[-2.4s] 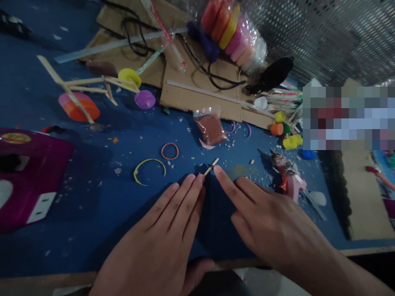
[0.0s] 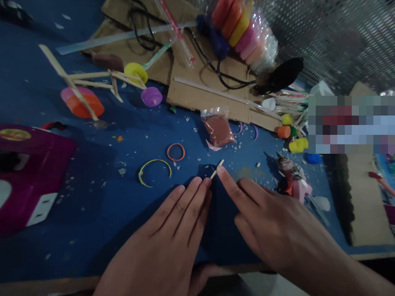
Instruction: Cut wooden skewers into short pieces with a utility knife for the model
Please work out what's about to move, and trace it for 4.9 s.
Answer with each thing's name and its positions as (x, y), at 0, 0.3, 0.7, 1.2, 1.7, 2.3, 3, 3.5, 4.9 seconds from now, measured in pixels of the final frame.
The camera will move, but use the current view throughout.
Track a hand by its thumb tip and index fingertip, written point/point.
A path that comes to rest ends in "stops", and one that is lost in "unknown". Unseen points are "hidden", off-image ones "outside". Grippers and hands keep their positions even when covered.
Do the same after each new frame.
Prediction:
red utility knife: (216, 169) (215, 169) (235, 175) (264, 183) (261, 171) (260, 164) (255, 162) stops
long wooden skewer: (214, 174) (213, 174) (213, 174) (221, 185) (227, 230) (222, 250) (211, 245) (209, 236) (314, 273)
left hand: (221, 261)/(209, 198) (220, 262)/(209, 198) (220, 259)/(208, 196) (220, 257)/(212, 196) (214, 230)/(198, 200) (247, 179)/(264, 156) (246, 187)/(236, 172) (248, 183)/(236, 178) (273, 241)/(249, 261)
right hand: (243, 204)/(218, 171) (240, 202)/(216, 169) (239, 201)/(216, 166) (261, 184)/(244, 146) (254, 175)/(240, 142) (246, 177)/(230, 166) (234, 181)/(228, 186) (237, 185)/(234, 188) (294, 230)/(282, 253)

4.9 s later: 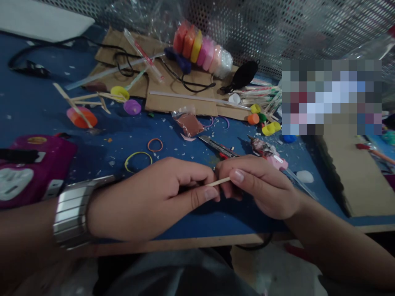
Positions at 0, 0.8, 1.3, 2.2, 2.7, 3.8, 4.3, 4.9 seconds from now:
long wooden skewer: (214, 183) (218, 195) (216, 204) (219, 204) (220, 200) (209, 186) (207, 181) (207, 200)
left hand: (221, 192)/(205, 211) (218, 199)/(211, 223) (219, 216)/(192, 228) (221, 210)/(192, 226) (220, 210)/(194, 224) (207, 188)/(190, 201) (205, 187)/(187, 199) (209, 202)/(181, 207)
right hand: (228, 175)/(233, 203) (227, 197)/(237, 216) (220, 215)/(245, 228) (225, 203)/(246, 219) (221, 192)/(243, 212) (216, 191)/(214, 192) (214, 184)/(213, 184) (218, 206)/(219, 216)

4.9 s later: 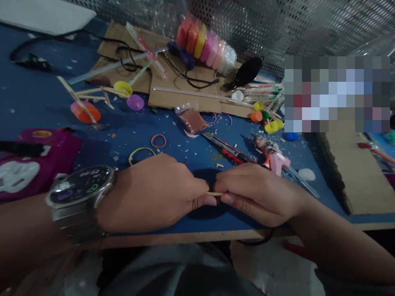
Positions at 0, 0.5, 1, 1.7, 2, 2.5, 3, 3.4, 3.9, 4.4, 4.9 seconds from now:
long wooden skewer: (212, 194) (214, 197) (216, 205) (215, 223) (216, 215) (212, 179) (214, 181) (215, 179) (214, 179) (215, 174) (214, 173)
left hand: (213, 197)/(184, 203) (213, 204)/(189, 205) (208, 209)/(189, 212) (225, 229)/(185, 237) (220, 216)/(184, 226) (200, 183)/(191, 191) (203, 182)/(197, 192) (199, 182)/(196, 194) (194, 184)/(194, 196) (203, 177)/(194, 192) (203, 177)/(192, 191)
right hand: (223, 200)/(223, 211) (226, 207)/(224, 219) (221, 221)/(238, 229) (219, 246)/(248, 251) (219, 238)/(244, 240) (212, 182)/(218, 185) (216, 181)/(222, 187) (220, 181)/(220, 187) (220, 180)/(219, 186) (218, 178)/(218, 180) (213, 179)/(213, 173)

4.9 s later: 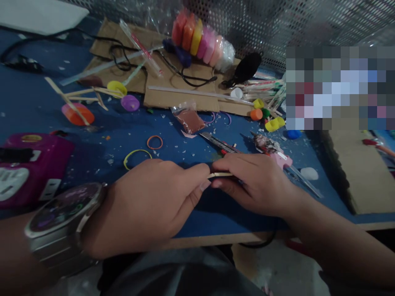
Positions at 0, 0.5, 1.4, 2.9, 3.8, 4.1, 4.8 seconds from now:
red utility knife: (223, 147) (223, 147) (223, 147) (236, 144) (240, 155) (242, 158) (236, 159)
long wooden skewer: (212, 175) (211, 171) (185, 167) (170, 155) (171, 152) (168, 150) (175, 154)
short wooden skewer piece: hidden hidden (219, 173) (198, 159) (198, 138) (197, 136) (203, 148)
left hand: (200, 180)/(190, 195) (204, 177)/(191, 194) (212, 171)/(211, 176) (201, 150)/(200, 155) (176, 155)/(189, 166) (176, 158)/(182, 170) (182, 171)/(186, 185)
right hand: (211, 183)/(212, 176) (217, 172)/(215, 178) (215, 181)/(217, 183) (227, 151)/(235, 137) (222, 160)/(219, 142) (226, 159)/(219, 143) (227, 161)/(215, 148)

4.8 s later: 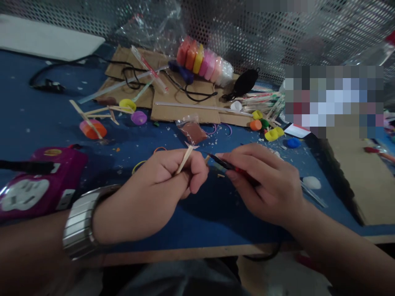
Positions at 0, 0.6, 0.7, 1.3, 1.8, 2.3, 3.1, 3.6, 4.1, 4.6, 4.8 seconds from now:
red utility knife: (238, 171) (240, 183) (241, 185) (231, 179) (235, 173) (234, 167) (223, 179) (225, 182) (223, 184) stops
long wooden skewer: (181, 165) (193, 179) (193, 180) (152, 224) (176, 181) stops
short wooden skewer piece: (207, 160) (219, 180) (220, 183) (209, 176) (204, 179) (200, 180) (194, 181) (192, 179) stops
left hand: (188, 181)/(192, 195) (197, 192)/(199, 209) (197, 194)/(201, 210) (194, 168)/(203, 158) (200, 184)/(195, 192) (197, 190)/(184, 196) (208, 221)/(207, 206) (198, 215)/(206, 199) (193, 215)/(204, 195) (196, 219)/(203, 195) (198, 217)/(201, 196)
right hand: (230, 172)/(218, 160) (225, 181)/(217, 178) (225, 183)/(220, 183) (221, 179)/(216, 177) (216, 177)/(214, 163) (231, 170)/(220, 159) (238, 190)/(219, 175) (240, 191)/(218, 176) (240, 194)/(216, 179) stops

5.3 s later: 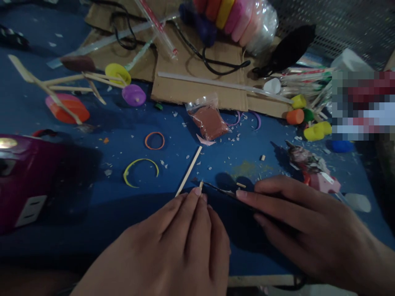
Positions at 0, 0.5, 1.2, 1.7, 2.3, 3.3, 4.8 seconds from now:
left hand: (214, 243)/(217, 213) (215, 237)/(215, 209) (219, 244)/(215, 212) (220, 245)/(218, 213) (221, 246)/(218, 214) (218, 244)/(216, 213) (225, 258)/(225, 218)
right hand: (263, 212)/(236, 193) (270, 211)/(239, 196) (267, 212)/(237, 194) (268, 210)/(238, 191) (272, 210)/(241, 193) (270, 207)/(240, 191) (278, 223)/(245, 199)

